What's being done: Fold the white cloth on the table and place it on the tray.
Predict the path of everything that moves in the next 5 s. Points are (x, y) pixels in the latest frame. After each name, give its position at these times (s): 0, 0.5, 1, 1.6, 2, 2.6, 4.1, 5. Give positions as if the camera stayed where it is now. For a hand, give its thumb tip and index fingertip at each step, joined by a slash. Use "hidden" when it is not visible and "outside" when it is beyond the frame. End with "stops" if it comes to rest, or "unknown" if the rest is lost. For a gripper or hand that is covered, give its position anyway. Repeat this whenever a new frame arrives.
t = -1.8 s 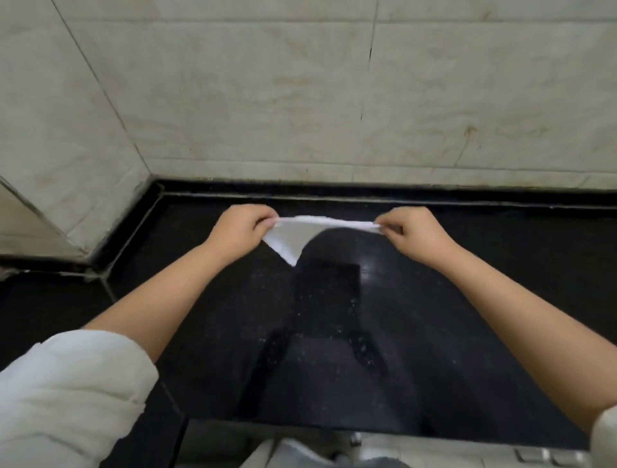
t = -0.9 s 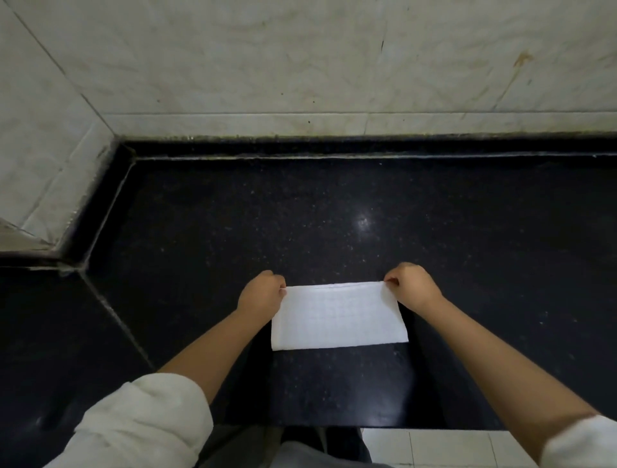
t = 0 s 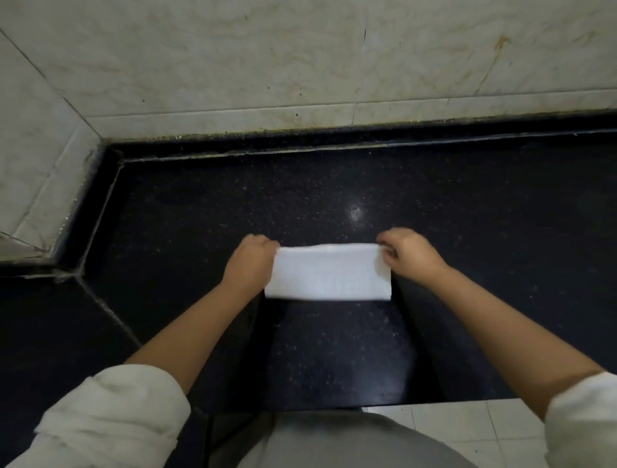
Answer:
white square cloth: (329, 272) (331, 273) (334, 275) (304, 274) (300, 275) (302, 275) outside outside
left hand: (265, 253)/(273, 249) (283, 298)/(281, 300) (300, 279)/(283, 252) (275, 272)/(256, 248) (224, 302)/(209, 283) (303, 335)/(296, 307) outside outside
right hand: (388, 248)/(381, 243) (387, 310)/(388, 301) (388, 286)/(396, 290) (323, 265)/(321, 264) (275, 300)/(279, 288) (334, 314)/(322, 304) outside outside

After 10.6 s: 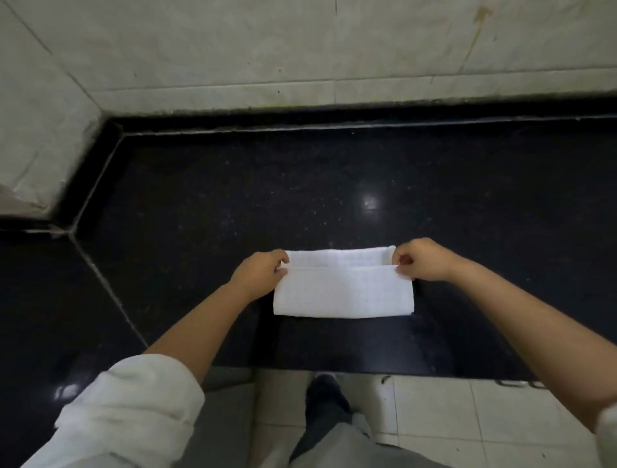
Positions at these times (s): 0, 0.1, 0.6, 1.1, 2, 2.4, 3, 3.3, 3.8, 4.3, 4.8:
white square cloth: (343, 285) (343, 280) (344, 283) (352, 208) (353, 261) (316, 254) (319, 263) (328, 262) outside hidden hidden
left hand: (284, 265)/(285, 260) (286, 249)/(285, 249) (287, 253)/(286, 254) (287, 241)/(286, 240) (322, 255)/(304, 232) (263, 260)/(254, 251) (303, 295)/(300, 279) (312, 308)/(310, 295) outside unknown
right hand: (399, 267)/(394, 269) (397, 253)/(394, 255) (392, 254)/(386, 247) (422, 229)/(414, 229) (397, 267)/(400, 268) (303, 268)/(298, 261) (356, 316)/(337, 294) (350, 281)/(345, 280) outside unknown

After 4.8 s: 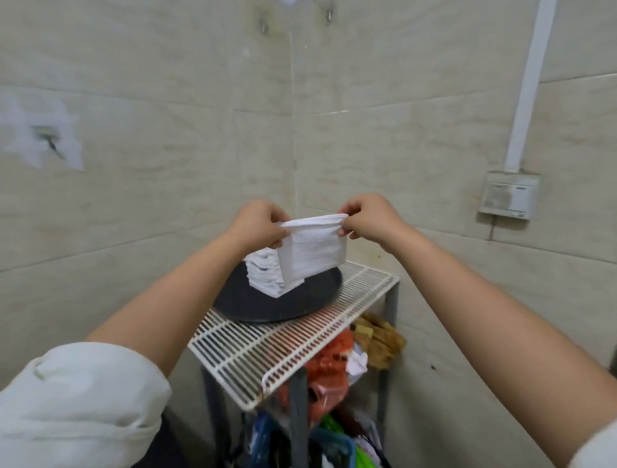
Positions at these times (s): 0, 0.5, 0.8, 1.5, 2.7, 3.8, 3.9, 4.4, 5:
white square cloth: (313, 248) (281, 216) (274, 245) hidden hidden hidden hidden hidden hidden
left hand: (279, 230)/(289, 228) (266, 217)/(266, 211) (272, 254)/(266, 247) unknown
right hand: (347, 232)/(336, 225) (298, 215)/(291, 217) (296, 255)/(290, 258) outside unknown

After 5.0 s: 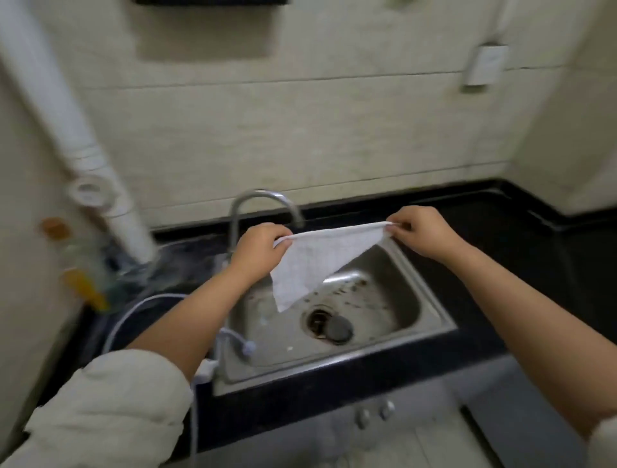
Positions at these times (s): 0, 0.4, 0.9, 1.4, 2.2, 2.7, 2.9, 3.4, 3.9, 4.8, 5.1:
white square cloth: (320, 256) outside outside outside outside outside outside outside outside outside outside
left hand: (287, 237)/(291, 237) outside outside outside outside outside outside outside outside outside outside
right hand: (388, 222)/(384, 224) outside outside outside outside outside outside outside outside outside outside

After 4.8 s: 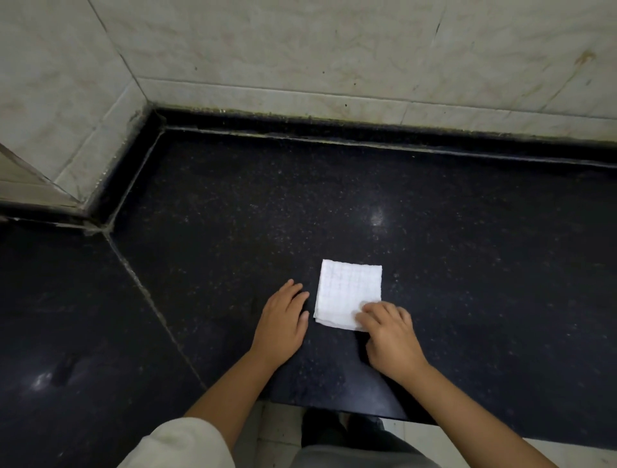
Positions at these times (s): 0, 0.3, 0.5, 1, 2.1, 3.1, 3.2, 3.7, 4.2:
white square cloth: (349, 294) (356, 297) (418, 306) outside outside outside outside outside outside
left hand: (306, 312)/(304, 302) (345, 333)/(340, 319) (390, 319)/(384, 319) outside outside outside outside outside outside
right hand: (371, 343)/(355, 322) (380, 326)/(368, 324) (453, 332)/(433, 327) outside unknown

